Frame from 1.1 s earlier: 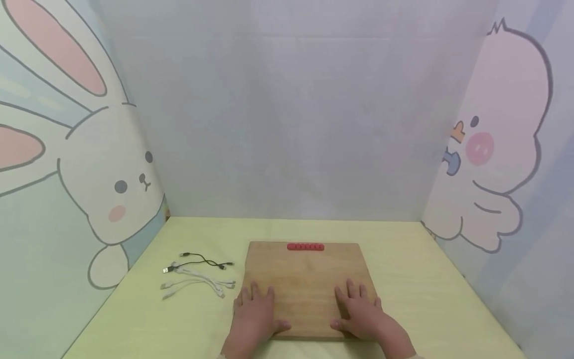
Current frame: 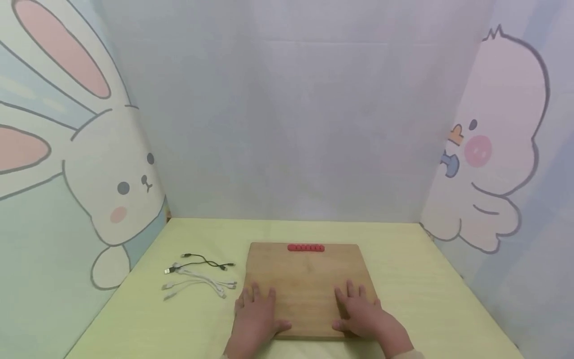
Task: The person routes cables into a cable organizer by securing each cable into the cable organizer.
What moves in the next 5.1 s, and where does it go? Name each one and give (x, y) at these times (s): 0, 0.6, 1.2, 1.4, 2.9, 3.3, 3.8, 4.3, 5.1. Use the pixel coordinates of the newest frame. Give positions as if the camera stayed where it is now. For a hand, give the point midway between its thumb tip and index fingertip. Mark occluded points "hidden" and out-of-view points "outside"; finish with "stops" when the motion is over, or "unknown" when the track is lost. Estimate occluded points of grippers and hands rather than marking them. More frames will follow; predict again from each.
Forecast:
left hand: (281, 314) (281, 314) (282, 313) (281, 313) (281, 314) (280, 315) (274, 309) (240, 281) (181, 290)
right hand: (335, 312) (335, 314) (336, 313) (336, 312) (336, 314) (336, 314) (331, 298) (298, 273) (245, 278)

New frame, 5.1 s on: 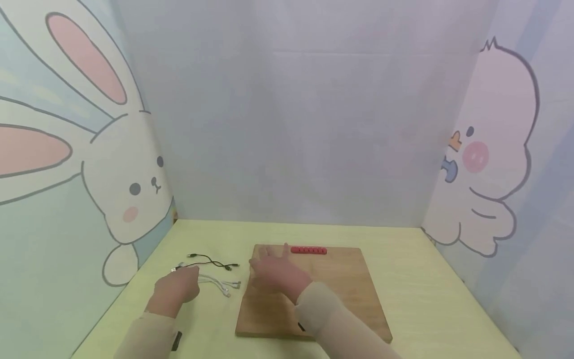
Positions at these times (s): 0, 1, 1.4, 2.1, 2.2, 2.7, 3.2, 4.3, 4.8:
white USB cable: (205, 279) (205, 279) (205, 279) (205, 279) (205, 279) (198, 287) (197, 287) (203, 275) (207, 276)
white USB cable: (203, 280) (203, 280) (206, 286) (205, 288) (205, 288) (198, 294) stops
left hand: (189, 287) (191, 307) (188, 307) (187, 299) (186, 298) (177, 292) (172, 289) (174, 279) (189, 267)
right hand: (250, 276) (219, 314) (229, 304) (223, 310) (224, 312) (226, 313) (226, 314) (227, 317) (224, 318)

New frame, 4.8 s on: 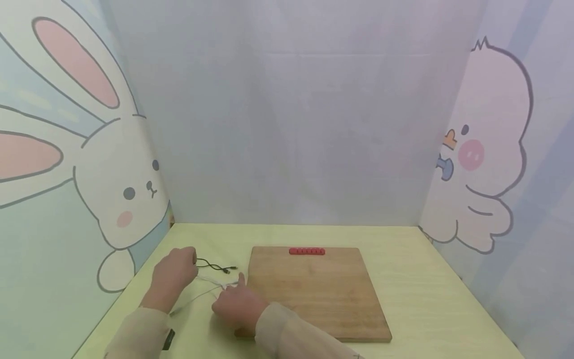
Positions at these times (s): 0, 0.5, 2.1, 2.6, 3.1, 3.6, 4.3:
white USB cable: (205, 280) (212, 272) (294, 256) (299, 254) (299, 259) (300, 261) (298, 267)
left hand: (186, 271) (199, 257) unknown
right hand: (223, 322) (229, 319) (297, 289) (303, 283) (301, 292) (302, 296) (300, 307)

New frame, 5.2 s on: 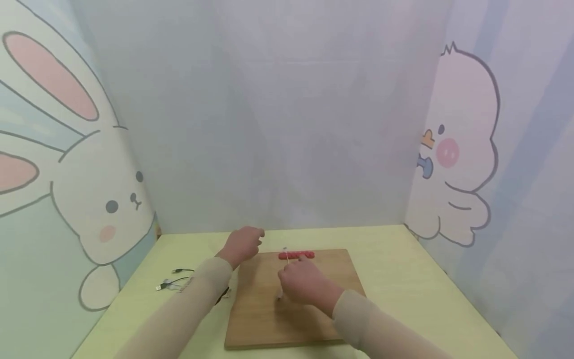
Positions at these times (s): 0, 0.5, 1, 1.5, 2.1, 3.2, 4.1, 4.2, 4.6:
left hand: (259, 244) (242, 245) (220, 249) (190, 260) (175, 287) (171, 288) (170, 288) (171, 285) (175, 276)
right hand: (288, 291) (279, 287) (266, 283) (247, 287) (221, 303) (214, 321) stops

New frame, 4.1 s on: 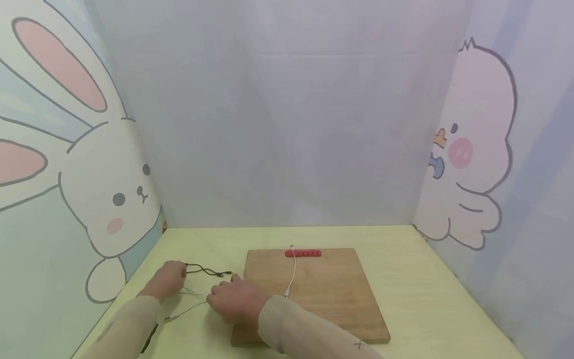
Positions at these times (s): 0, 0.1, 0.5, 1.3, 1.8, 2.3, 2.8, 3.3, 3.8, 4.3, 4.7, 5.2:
white USB cable: (195, 293) (194, 293) (198, 284) (224, 262) (247, 259) (272, 256) (291, 257) (299, 261) stops
left hand: (177, 284) (178, 281) (182, 272) (213, 251) (243, 244) (273, 236) (289, 238) (299, 242) (300, 245) (295, 245) stops
right hand: (218, 315) (219, 316) (219, 319) (235, 310) (256, 303) (281, 298) (296, 295) (301, 298) (300, 302) stops

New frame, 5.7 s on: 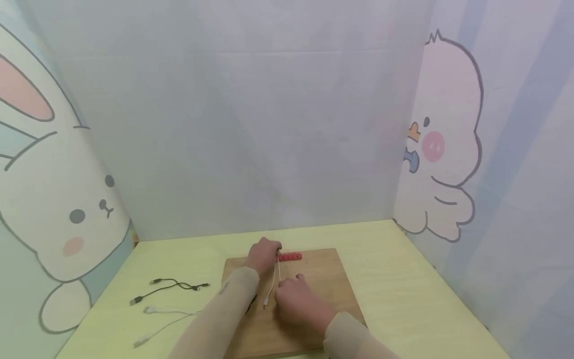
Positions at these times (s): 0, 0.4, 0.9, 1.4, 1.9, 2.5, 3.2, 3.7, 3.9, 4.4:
left hand: (278, 255) (278, 261) (276, 258) (264, 254) (255, 253) (229, 261) (182, 275) (139, 302) (137, 307) (140, 313)
right hand: (281, 312) (281, 313) (280, 310) (274, 298) (273, 292) (265, 287) (236, 290) (204, 305) (193, 309) (193, 313)

